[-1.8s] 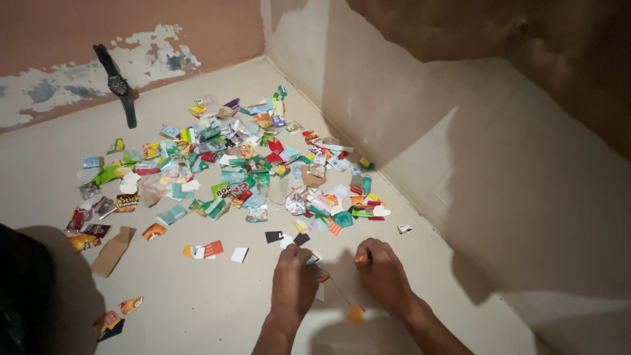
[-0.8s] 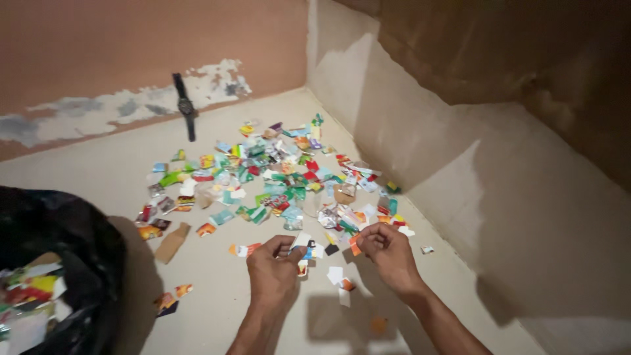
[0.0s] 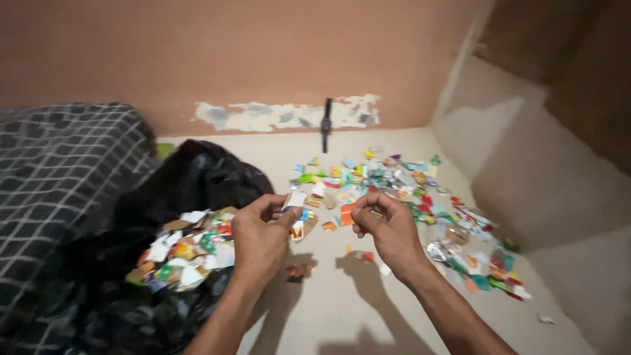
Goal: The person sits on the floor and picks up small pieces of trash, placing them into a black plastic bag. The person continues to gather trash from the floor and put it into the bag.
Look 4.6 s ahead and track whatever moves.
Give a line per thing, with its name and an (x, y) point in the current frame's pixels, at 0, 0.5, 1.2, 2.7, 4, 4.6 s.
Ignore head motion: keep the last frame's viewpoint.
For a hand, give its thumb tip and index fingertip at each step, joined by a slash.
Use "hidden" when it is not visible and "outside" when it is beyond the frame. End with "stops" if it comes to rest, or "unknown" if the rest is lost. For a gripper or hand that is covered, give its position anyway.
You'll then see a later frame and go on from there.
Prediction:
bunch of white and blue paper scraps: (298, 206) (184, 215) (180, 212) hidden hidden hidden
red-orange paper scrap: (347, 214) (250, 208) hidden hidden hidden hidden
left hand: (299, 209)/(294, 201) (187, 220)/(179, 211) (171, 221)/(150, 200) outside/(275, 350) (191, 239)/(163, 204) (284, 223)/(271, 192)
right hand: (355, 211)/(356, 211) (258, 208)/(258, 203) (239, 217)/(235, 200) outside/(284, 346) (240, 232)/(237, 197) (335, 227)/(335, 196)

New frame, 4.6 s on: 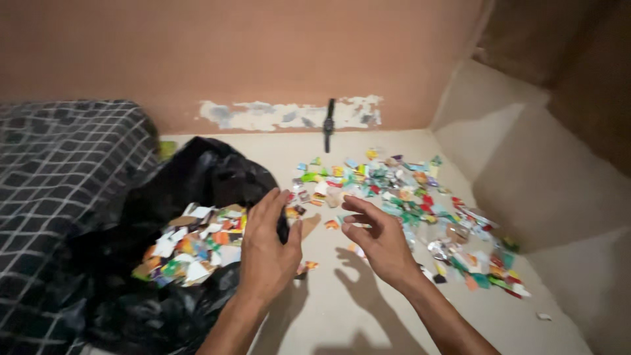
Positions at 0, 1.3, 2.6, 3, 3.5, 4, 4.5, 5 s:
white paper scrap: (446, 307) (446, 307) (451, 321) (440, 312) (431, 315) (430, 315) (442, 288) (427, 224)
yellow-orange paper scrap: outside outside (471, 335) (456, 328) (449, 321) (451, 327) (473, 295) (471, 235)
left hand: (297, 223)/(284, 193) (455, 338)/(461, 310) (449, 328)/(456, 316) (437, 321)/(444, 299) (425, 320)/(433, 308) (427, 319)/(433, 314) (450, 294)/(449, 284) (445, 230)/(442, 218)
right hand: (345, 228)/(345, 198) outside/(501, 349) (477, 337)/(477, 332) (461, 328)/(459, 319) (452, 327)/(448, 313) (453, 328)/(451, 327) (466, 297)/(465, 293) (462, 239)/(461, 234)

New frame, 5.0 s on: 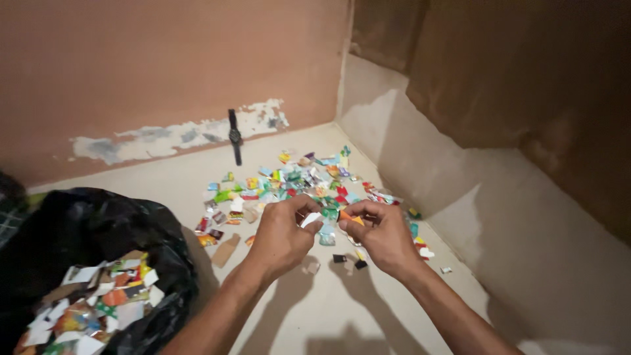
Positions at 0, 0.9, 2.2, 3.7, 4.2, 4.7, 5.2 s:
white paper scrap: (311, 219) (65, 219) (10, 268) hidden hidden hidden hidden
yellow-orange paper scrap: (352, 218) (134, 208) hidden hidden hidden hidden hidden
left hand: (321, 221)/(319, 210) (77, 225)/(72, 206) (13, 274)/outside (284, 208)/(279, 175) (341, 220)/(340, 195) (366, 252)/(365, 226) (373, 262)/(381, 240)
right hand: (342, 224)/(343, 220) (128, 218)/(133, 212) (80, 256)/(83, 226) (345, 191)/(349, 173) (408, 209)/(410, 195) (422, 234)/(423, 221) (414, 255)/(410, 240)

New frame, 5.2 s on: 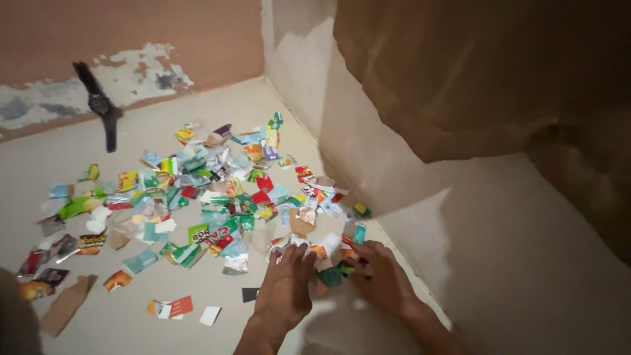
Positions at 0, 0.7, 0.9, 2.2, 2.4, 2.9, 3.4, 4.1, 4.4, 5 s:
bunch of white, orange and teal scraps: (315, 251) (314, 265) (312, 266) outside outside outside outside hidden hidden hidden
bunch of red and green wrapper scraps: (353, 264) (351, 271) (352, 271) (75, 204) outside outside outside outside stops
left hand: (299, 288)/(311, 253) (306, 284)/(316, 277) (298, 288)/(303, 281) outside outside outside outside outside outside outside
right hand: (358, 269)/(353, 247) (361, 270)/(351, 261) (365, 269)/(352, 260) (32, 221)/(44, 210) outside outside outside outside outside outside

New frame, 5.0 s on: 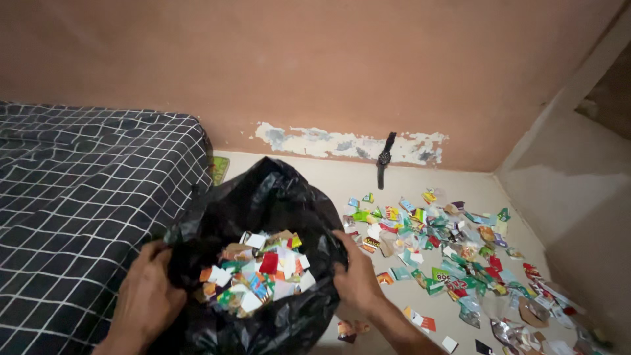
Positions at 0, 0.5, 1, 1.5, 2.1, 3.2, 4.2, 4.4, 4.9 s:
black plastic bag: (258, 258) (264, 231) (266, 235) (265, 237) (273, 240) (275, 234) stops
light teal wrapper piece: (401, 273) (401, 273) (401, 273) (401, 273) (401, 273) (401, 273) (388, 277) stops
left hand: (174, 284)/(171, 249) (195, 238)/(190, 205) (222, 256)/(208, 208) (222, 268)/(213, 221) (237, 274)/(228, 259) (273, 291)/(274, 261) (285, 322)/(283, 272) (284, 324)/(282, 275) (288, 322)/(284, 270)
right hand: (338, 265)/(334, 232) (341, 213)/(336, 184) (328, 233)/(342, 197) (332, 255)/(335, 225) (321, 289)/(329, 278) (413, 285)/(412, 265) (391, 286)/(393, 278) (392, 283)/(393, 280) (394, 275)/(394, 277)

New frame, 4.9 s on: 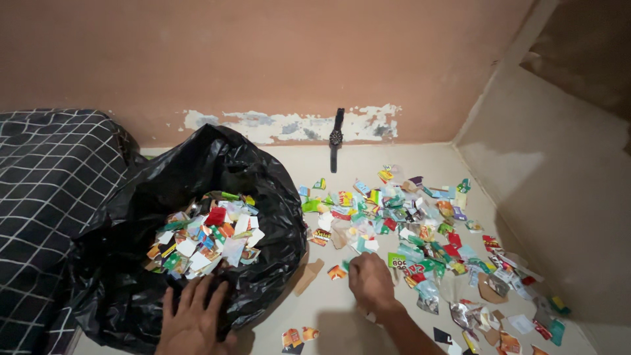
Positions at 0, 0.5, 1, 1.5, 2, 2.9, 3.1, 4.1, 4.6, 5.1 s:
light teal wrapper piece: (347, 265) (326, 213) (245, 227) (249, 243) stops
green and clear wrapper piece: hidden hidden hidden hidden (372, 262) (371, 267) (362, 247) (206, 235) hidden hidden
left hand: (230, 338)/(223, 278) (218, 309)/(210, 270) (203, 310)/(192, 274) (203, 317)/(193, 276) (203, 314)/(195, 271) (202, 318)/(196, 272) (203, 318)/(196, 273) (194, 313)/(185, 271) (200, 311)/(191, 267) (206, 310)/(198, 266)
right hand: (352, 266)/(352, 268) (333, 215)/(329, 217) (255, 226)/(248, 223) (308, 216)/(304, 209) (366, 265)/(375, 242) (380, 267)/(376, 270) (366, 242)/(363, 238) (235, 223)/(223, 215) (270, 218)/(275, 194) (356, 235)/(360, 221)

